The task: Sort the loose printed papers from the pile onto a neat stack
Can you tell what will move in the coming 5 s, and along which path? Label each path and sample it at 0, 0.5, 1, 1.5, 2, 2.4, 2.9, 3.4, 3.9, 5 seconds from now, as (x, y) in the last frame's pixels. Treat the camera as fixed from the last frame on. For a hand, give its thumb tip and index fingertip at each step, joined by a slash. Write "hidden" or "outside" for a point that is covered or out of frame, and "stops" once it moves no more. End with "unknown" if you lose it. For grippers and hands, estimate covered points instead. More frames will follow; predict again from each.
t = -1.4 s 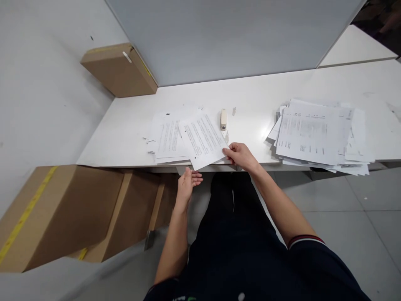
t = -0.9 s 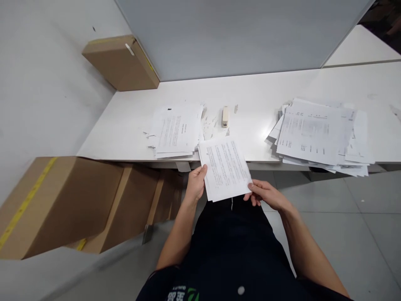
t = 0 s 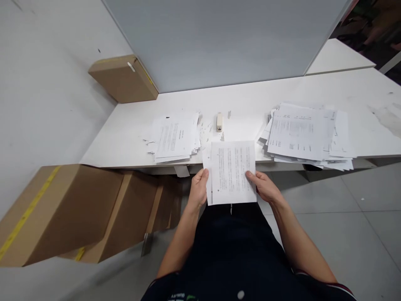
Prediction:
thin bundle of printed sheets: (231, 172) (225, 143) (214, 138) (215, 125) (222, 123) (234, 113) (229, 137) (237, 157) (237, 147) (238, 145)
left hand: (208, 171)/(214, 170) (205, 149)/(199, 139) (211, 144)/(210, 139) (199, 135)/(194, 127) (205, 129)/(206, 129) (210, 134)/(206, 128) (209, 140)/(211, 137) (216, 147)/(214, 143) (212, 137)/(205, 128) (216, 132)/(217, 123)
right hand: (247, 173)/(240, 174) (243, 144)/(243, 148) (224, 135)/(227, 134) (226, 121)/(226, 122) (235, 129)/(232, 124) (241, 125)/(239, 121) (257, 143)/(255, 137) (253, 158)/(249, 156) (248, 151)/(247, 150) (240, 154)/(242, 151)

